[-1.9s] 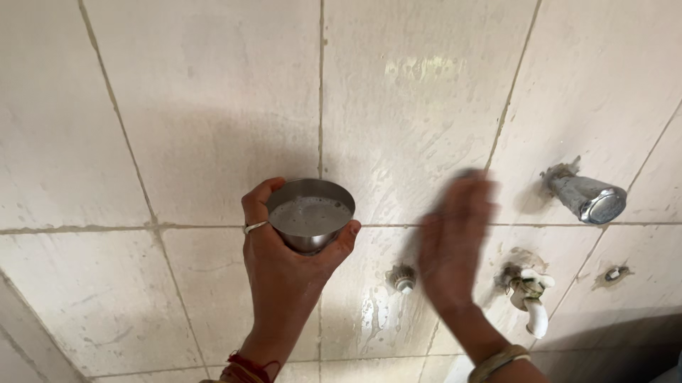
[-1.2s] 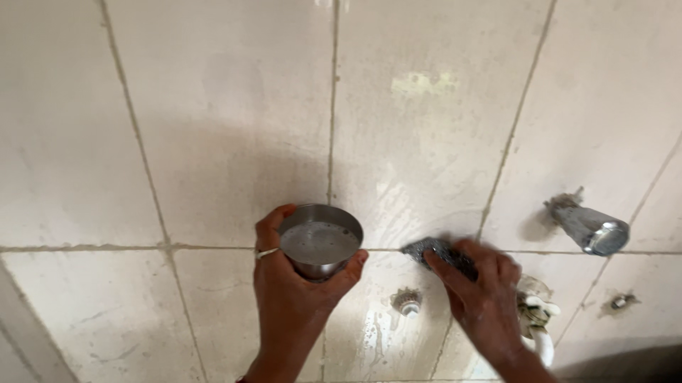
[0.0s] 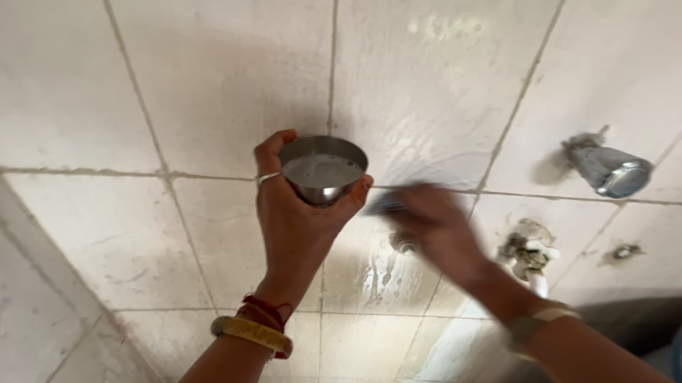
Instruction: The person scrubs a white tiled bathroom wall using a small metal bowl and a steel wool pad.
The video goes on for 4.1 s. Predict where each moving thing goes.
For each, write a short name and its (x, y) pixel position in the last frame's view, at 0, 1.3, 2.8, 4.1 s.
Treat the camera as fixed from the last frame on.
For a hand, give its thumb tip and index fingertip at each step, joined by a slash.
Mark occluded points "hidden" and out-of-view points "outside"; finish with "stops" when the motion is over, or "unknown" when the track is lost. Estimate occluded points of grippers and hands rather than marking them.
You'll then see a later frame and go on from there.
right hand: (386, 220)/(377, 213) (362, 243)/(347, 231) (333, 260)/(318, 248) (391, 237)/(369, 235)

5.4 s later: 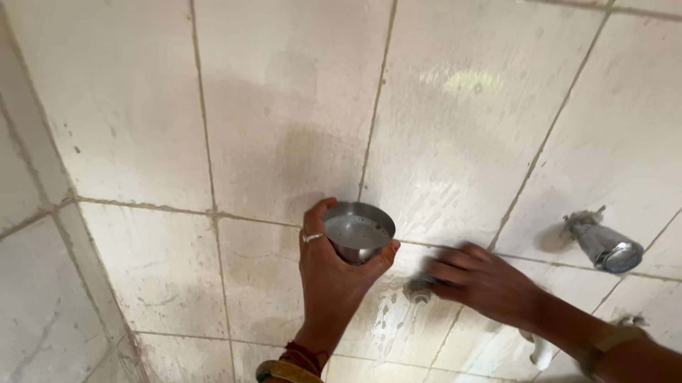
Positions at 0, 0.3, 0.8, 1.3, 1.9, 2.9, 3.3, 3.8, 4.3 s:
small steel bowl: (358, 231) (364, 239) (377, 254) (419, 291) (423, 296) (422, 296) (425, 296) stops
steel wool pad: (430, 276) (450, 286) (431, 279) (462, 275) hidden (469, 292) (463, 311) (471, 294) (492, 289)
left hand: (399, 244)/(331, 201) (404, 256)/(337, 208) (416, 269)/(353, 223) (452, 312)/(392, 260) (460, 314)/(398, 266) (460, 316)/(398, 265) (458, 317)/(398, 268) (467, 317)/(404, 265) (465, 319)/(402, 270)
right hand: (446, 298)/(427, 290) (466, 297)/(446, 293) (453, 303)/(433, 290) (468, 309)/(448, 301) (460, 324)/(445, 317) (477, 321)/(450, 303) (470, 334)/(449, 313) (442, 334)/(459, 291) (452, 318)/(496, 285)

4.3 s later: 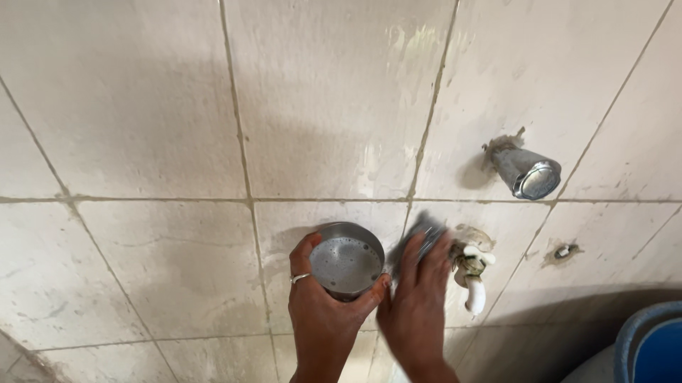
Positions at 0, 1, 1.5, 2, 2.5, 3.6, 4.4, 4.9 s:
small steel bowl: (345, 260) (353, 260) (361, 263) (368, 260) (372, 263) (372, 259) stops
steel wool pad: (420, 240) (418, 246) (414, 277) (416, 286) (412, 290) (414, 270) (432, 184) (448, 188)
left hand: (384, 277)/(315, 234) (395, 281)/(327, 239) (394, 286)/(349, 244) (402, 290)/(336, 223) (398, 300)/(350, 238) (395, 308)/(356, 248) (394, 311)/(364, 252) (395, 309)/(355, 256)
right hand: (382, 277)/(423, 236) (374, 280)/(417, 242) (382, 299)/(410, 257) (386, 318)/(411, 262) (410, 327)/(403, 272) (386, 304)/(408, 253) (400, 242)/(427, 184) (408, 251)/(443, 194)

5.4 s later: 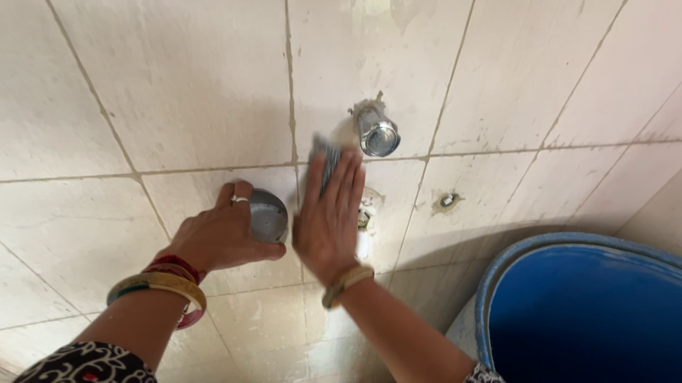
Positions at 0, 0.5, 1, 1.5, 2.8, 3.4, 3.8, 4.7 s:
steel wool pad: (328, 160) (317, 190) (319, 199) (353, 188) (338, 209) (337, 209) (334, 214) (388, 211)
left hand: (278, 259)/(245, 212) (278, 257)/(244, 211) (276, 261)/(247, 211) (276, 263)/(246, 213) (276, 261)/(244, 205) (276, 261)/(242, 200) (276, 260)/(243, 207) (274, 262)/(241, 196)
right hand: (305, 216)/(323, 163) (294, 234)/(312, 185) (296, 245)/(312, 195) (343, 198)/(366, 159) (348, 194)/(368, 191) (351, 193)/(361, 192) (349, 189)/(354, 182) (391, 195)/(392, 192)

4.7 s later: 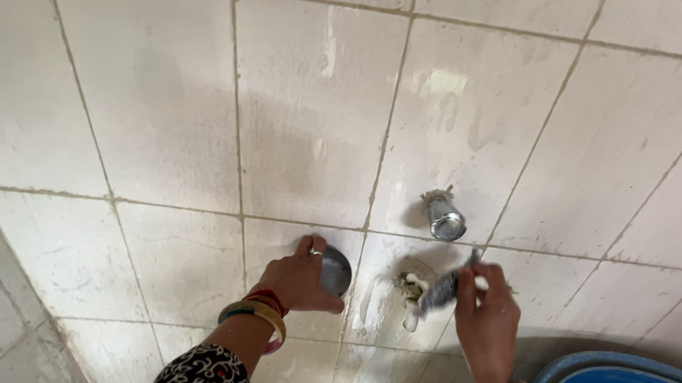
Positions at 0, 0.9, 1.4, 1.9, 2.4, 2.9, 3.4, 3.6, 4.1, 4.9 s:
steel wool pad: (445, 288) (414, 326) (416, 294) (410, 295) (422, 318) (429, 311) (419, 285) (425, 287) (418, 280) (424, 285)
left hand: (336, 313)/(315, 246) (336, 313)/(317, 264) (335, 313)/(315, 263) (336, 313)/(318, 266) (335, 313)/(315, 250) (335, 313)/(314, 251) (335, 311)/(314, 266) (335, 313)/(313, 260) stops
right hand: (451, 273)/(451, 270) (416, 305)/(420, 301) (407, 311)/(411, 306) (402, 313)/(404, 310) (417, 287)/(421, 288) (435, 289)/(433, 280) (421, 308)/(407, 281) (422, 306)/(409, 281) (421, 302)/(407, 281) (413, 295)/(399, 279)

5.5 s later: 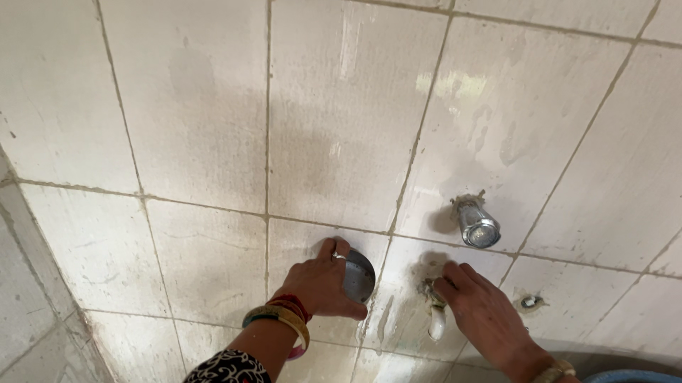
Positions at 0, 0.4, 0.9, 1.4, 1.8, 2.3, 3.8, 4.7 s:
steel wool pad: (443, 287) hidden hidden hidden hidden hidden (473, 322) (452, 303)
left hand: (359, 321)/(340, 248) (361, 319)/(338, 256) (361, 319)/(336, 262) (359, 320)/(339, 247) (359, 320)/(337, 256) (360, 322)/(339, 251) stops
right hand: (460, 300)/(439, 287) (434, 297)/(428, 295) (431, 294)/(427, 289) (448, 293)/(438, 292) (442, 293)/(443, 296) (433, 308)/(427, 299) (445, 293)/(440, 279) (445, 315)/(437, 304)

